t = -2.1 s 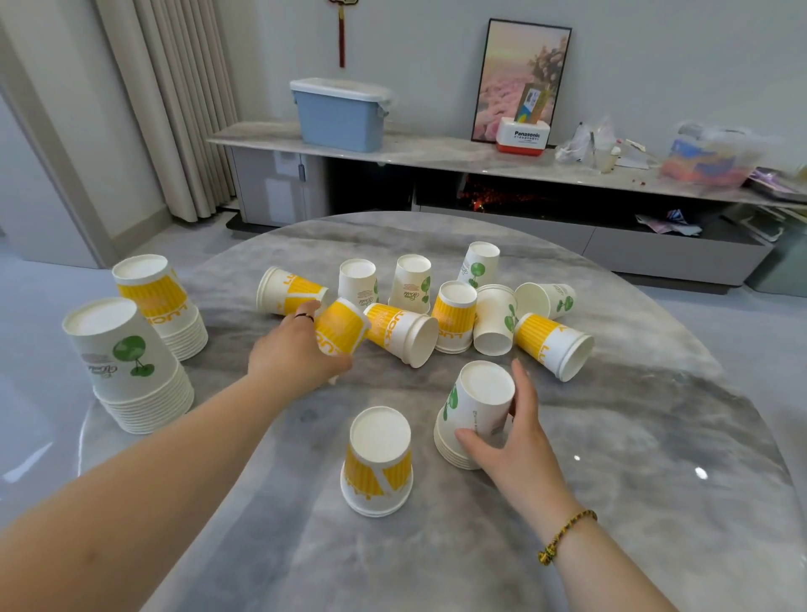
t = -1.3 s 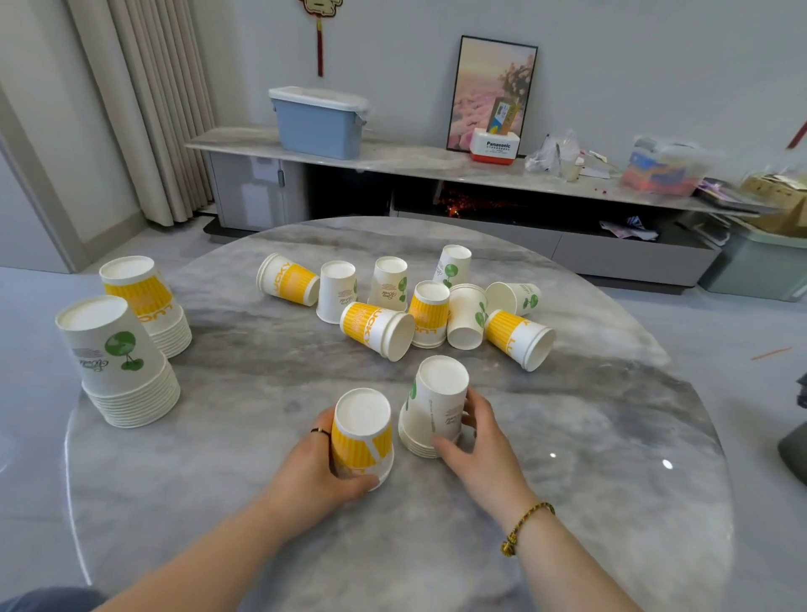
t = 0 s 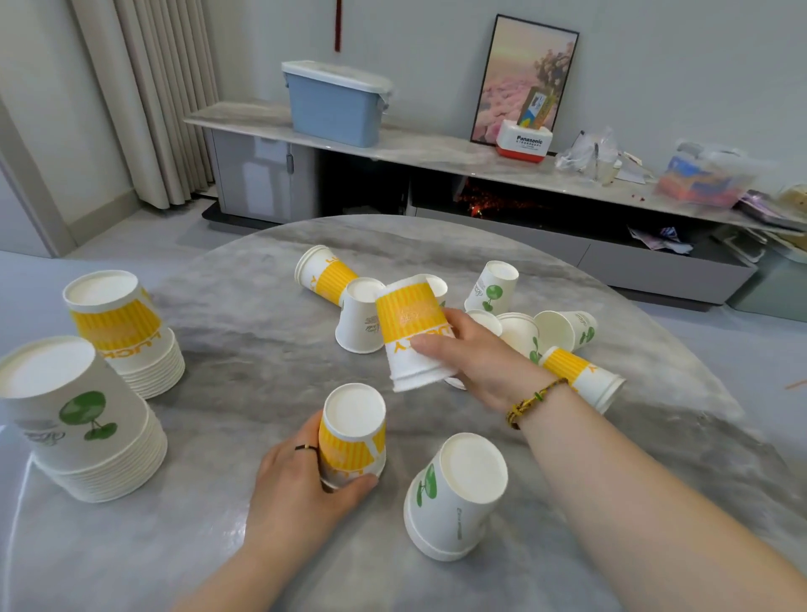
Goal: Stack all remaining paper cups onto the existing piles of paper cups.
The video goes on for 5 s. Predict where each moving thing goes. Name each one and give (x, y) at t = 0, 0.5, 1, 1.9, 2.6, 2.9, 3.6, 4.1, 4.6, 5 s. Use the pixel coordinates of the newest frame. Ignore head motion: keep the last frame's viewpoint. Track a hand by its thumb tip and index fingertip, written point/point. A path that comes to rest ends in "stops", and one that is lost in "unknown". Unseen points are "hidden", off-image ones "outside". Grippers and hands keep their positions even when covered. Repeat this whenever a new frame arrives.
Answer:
short stack of yellow paper cups: (352, 448) (350, 462) (355, 445) (361, 443) (369, 443) (369, 440) (371, 442) (365, 466) (373, 441) (372, 430)
nested yellow paper cups: (415, 332) (351, 403) (355, 430) (362, 428) hidden hidden hidden hidden hidden hidden
nested yellow paper cups: (482, 327) (482, 327) (467, 350) (434, 321) (372, 420) (369, 418) (371, 420) hidden hidden hidden
nested yellow paper cups: (581, 377) (581, 377) (581, 377) (581, 377) (581, 377) (570, 383) (471, 325) (374, 414) (377, 413) (375, 407)
nested white leaf-print cups: (520, 337) (520, 337) (520, 337) (520, 337) (520, 337) (520, 337) (520, 337) (520, 337) (520, 337) (494, 340)
left hand: (381, 478)/(342, 404) (355, 481)/(344, 382) (387, 488)/(358, 400) (385, 493)/(357, 397) (396, 489)/(359, 397) (391, 483)/(360, 405) (394, 492)/(370, 409) (389, 494)/(361, 404) (388, 481)/(364, 412) (374, 484)/(356, 417)
right hand: (395, 346)/(405, 315) (357, 441)/(342, 361) (467, 315)/(468, 300) (431, 314)/(455, 251) (447, 338)/(446, 315) (566, 376)/(575, 358) (447, 358)/(477, 275) (371, 434)/(376, 331) (428, 350)/(431, 330) (473, 362)/(513, 332)

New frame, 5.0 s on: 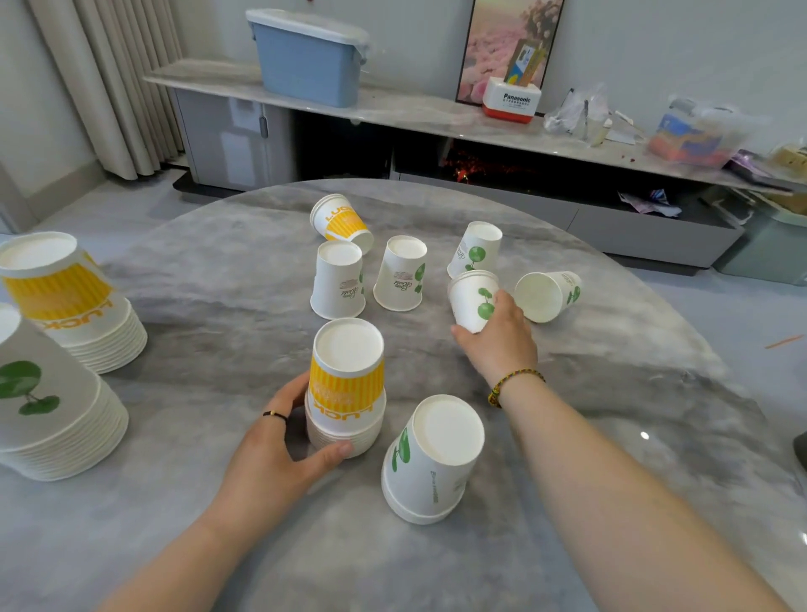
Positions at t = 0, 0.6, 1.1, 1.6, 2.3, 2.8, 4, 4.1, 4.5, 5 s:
short stack of yellow paper cups: (345, 396) (357, 380) (243, 382) stops
short stack of white leaf-print cups: (431, 459) (431, 459) (431, 459) (431, 459) (383, 377) (381, 396) (384, 375) (385, 376) (381, 409) hidden
nested yellow paper cups: (347, 371) (357, 367) (237, 369) (233, 369) hidden hidden hidden hidden hidden hidden
nested white leaf-print cups: (475, 302) (525, 347) (424, 459) (399, 419) (388, 379) (382, 395) hidden hidden hidden hidden
white leaf-print paper cup: (401, 273) (401, 273) (401, 273) (401, 273) (399, 280) (424, 320) (394, 377) (395, 376) hidden hidden
white leaf-print paper cup: (338, 279) (338, 279) (338, 279) (338, 279) (338, 279) (338, 279) (390, 254) (443, 235) (391, 376) hidden
left hand: (349, 450)/(328, 382) (392, 439)/(354, 361) (292, 431)/(248, 366) (388, 508)/(344, 403) (419, 434)/(386, 360) (416, 425)/(375, 354) (419, 436)/(388, 362) (416, 434)/(383, 358) (425, 449)/(355, 341) unknown
right hand: (455, 326)/(496, 293) (535, 339)/(544, 296) (401, 454)/(408, 357) (443, 307)/(456, 281) (386, 266)/(398, 234) (416, 318)/(428, 243) (387, 239)/(404, 198) (443, 224)/(467, 177) (367, 377)/(364, 306) (467, 247)/(483, 205)

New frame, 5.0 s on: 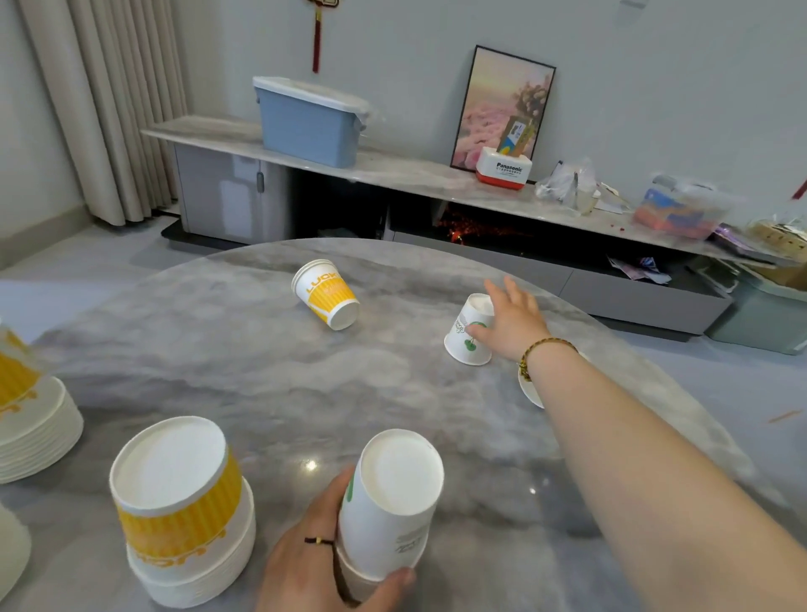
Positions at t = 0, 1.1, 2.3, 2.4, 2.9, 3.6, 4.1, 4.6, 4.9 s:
short stack of white leaf-print cups: hidden (378, 544) (392, 514) (386, 544) (382, 520) outside hidden outside outside
white leaf-print paper cup: (472, 329) (394, 529) (401, 512) (394, 549) hidden hidden hidden hidden hidden
white leaf-print paper cup: (533, 389) (533, 389) (460, 371) (423, 430) (396, 505) outside hidden outside outside
right hand: (465, 323)/(483, 278) (370, 543)/(350, 447) (429, 450)/(487, 303) (394, 506)/(461, 348) (378, 533)/(375, 440) outside unknown

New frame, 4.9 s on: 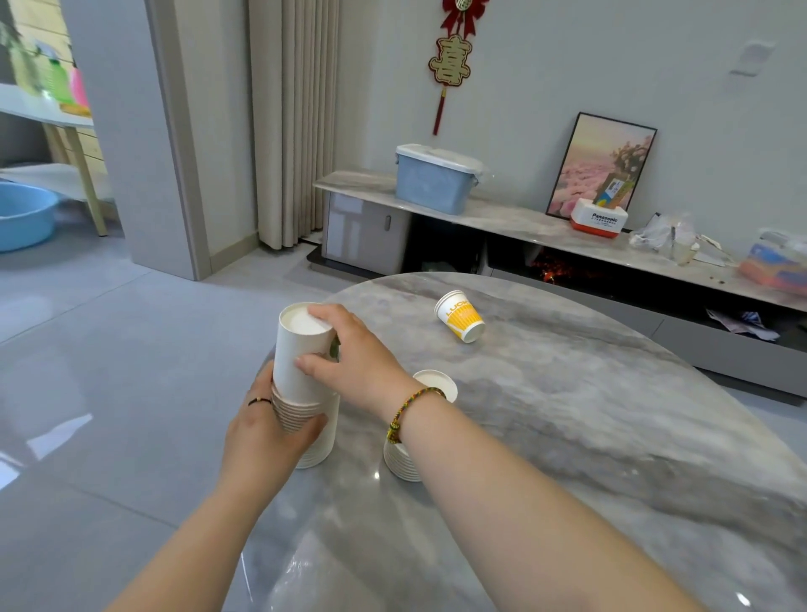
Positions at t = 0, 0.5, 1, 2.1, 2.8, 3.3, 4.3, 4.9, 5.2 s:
short stack of yellow paper cups: (409, 442) (409, 442) (428, 394) (419, 413) (429, 421) (459, 389) (332, 287) (311, 295) (311, 295)
nested yellow paper cups: (459, 315) (459, 315) (459, 315) (502, 346) (446, 393) (500, 387) (348, 266) (311, 291) (311, 291)
left hand: (323, 417)/(285, 357) (424, 475)/(376, 403) (456, 431)/(430, 380) (445, 460)/(429, 406) (434, 471)/(411, 409) (461, 441)/(437, 358) (329, 391)/(278, 341) (334, 396)/(284, 348) (322, 405)/(272, 365)
right hand: (295, 355)/(306, 303) (428, 329)/(436, 296) (467, 356)/(493, 334) (516, 338)/(521, 322) (432, 395)/(445, 356) (499, 367)/(489, 373) (333, 256)/(361, 225) (299, 346)/(344, 289) (288, 385)/(342, 329)

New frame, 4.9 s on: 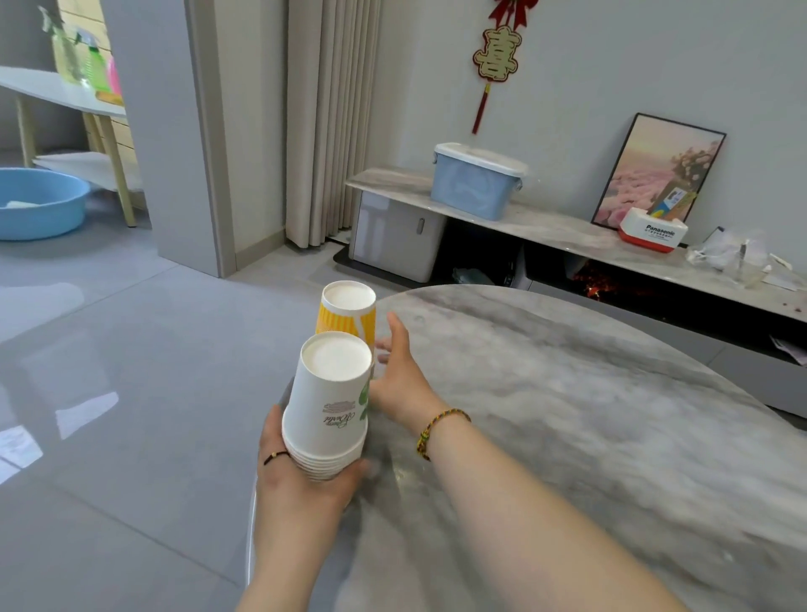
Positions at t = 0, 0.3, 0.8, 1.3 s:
left hand: (377, 460)/(317, 394) (357, 459)/(300, 404) (360, 406)/(305, 368) (363, 403)/(286, 363)
right hand: (332, 382)/(386, 312) (316, 424)/(378, 355) (338, 381)/(378, 335) (381, 420)/(392, 376)

